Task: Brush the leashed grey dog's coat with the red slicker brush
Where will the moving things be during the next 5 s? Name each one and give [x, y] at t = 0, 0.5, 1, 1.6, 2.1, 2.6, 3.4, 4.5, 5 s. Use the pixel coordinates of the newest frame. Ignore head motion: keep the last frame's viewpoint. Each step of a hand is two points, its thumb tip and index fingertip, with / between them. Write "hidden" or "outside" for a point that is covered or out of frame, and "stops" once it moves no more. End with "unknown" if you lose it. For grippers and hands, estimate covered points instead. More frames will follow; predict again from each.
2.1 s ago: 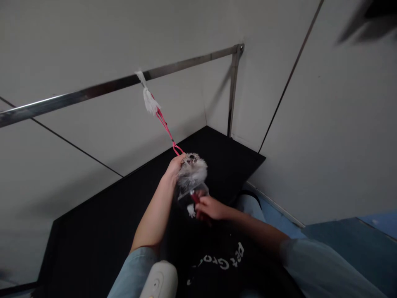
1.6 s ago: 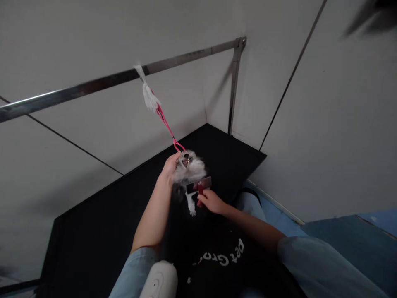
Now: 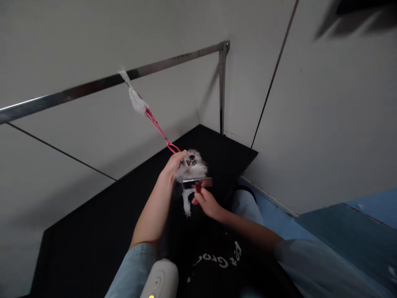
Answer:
red slicker brush: [198, 187] [196, 194] [194, 197] [196, 195] [196, 192] [196, 189] [190, 191] [191, 185] [193, 180]

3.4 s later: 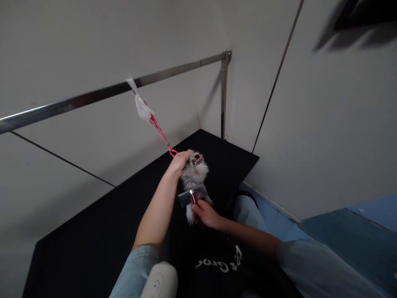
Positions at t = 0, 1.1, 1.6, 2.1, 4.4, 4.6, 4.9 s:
red slicker brush: [193, 197] [194, 191] [197, 186] [193, 199] [198, 183] [204, 195] [204, 184]
small grey dog: [195, 174] [195, 170] [194, 169] [188, 176] [198, 166] [200, 169] [201, 167]
left hand: [194, 148]/[196, 153] [194, 148]/[196, 153] [190, 149]/[193, 154] [182, 156]/[184, 161] [187, 152]/[187, 155] stops
right hand: [189, 202]/[194, 209] [187, 200]/[191, 205] [188, 196]/[192, 202] [189, 202]/[193, 206] [199, 192]/[200, 196] [200, 198]/[202, 204] [199, 195]/[202, 198]

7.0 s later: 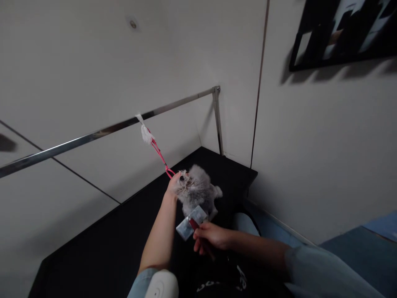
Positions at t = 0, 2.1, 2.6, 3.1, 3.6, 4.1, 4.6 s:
red slicker brush: [193, 223] [200, 208] [200, 218] [196, 225] [200, 206] [194, 235] [200, 205]
left hand: [183, 170]/[184, 176] [192, 169]/[193, 175] stops
right hand: [189, 222]/[194, 227] [195, 219]/[197, 222] [194, 233]/[199, 235] [192, 231]/[196, 233] [194, 222]/[198, 223] [190, 238]/[195, 241] [193, 222]/[197, 223]

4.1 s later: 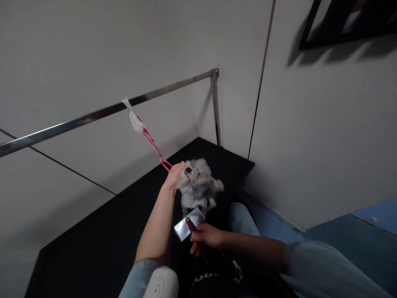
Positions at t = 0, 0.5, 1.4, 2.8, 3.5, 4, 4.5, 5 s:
red slicker brush: [190, 225] [196, 196] [194, 228] [194, 216] [194, 217] [192, 201] [198, 196] [193, 215]
right hand: [186, 228]/[191, 231] [189, 213]/[194, 214] [189, 234]/[195, 236] [190, 226]/[192, 230] [188, 224]/[194, 230] [188, 213]/[190, 216] [192, 208]/[194, 212] [191, 221]/[197, 227]

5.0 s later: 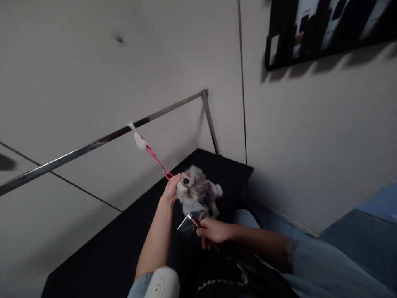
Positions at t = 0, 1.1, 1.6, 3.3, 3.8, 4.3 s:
red slicker brush: [194, 221] [192, 216] [193, 199] [192, 202] [217, 214] [220, 202]
small grey dog: [196, 189] [187, 191] hidden [192, 187] [189, 192] [187, 197]
left hand: [183, 172]/[186, 178] [168, 171]/[169, 181] unknown
right hand: [193, 228]/[199, 232] [195, 219]/[198, 224] [200, 210]/[206, 216] [190, 218]/[192, 221] [202, 215]/[206, 223] [217, 212]/[221, 212]

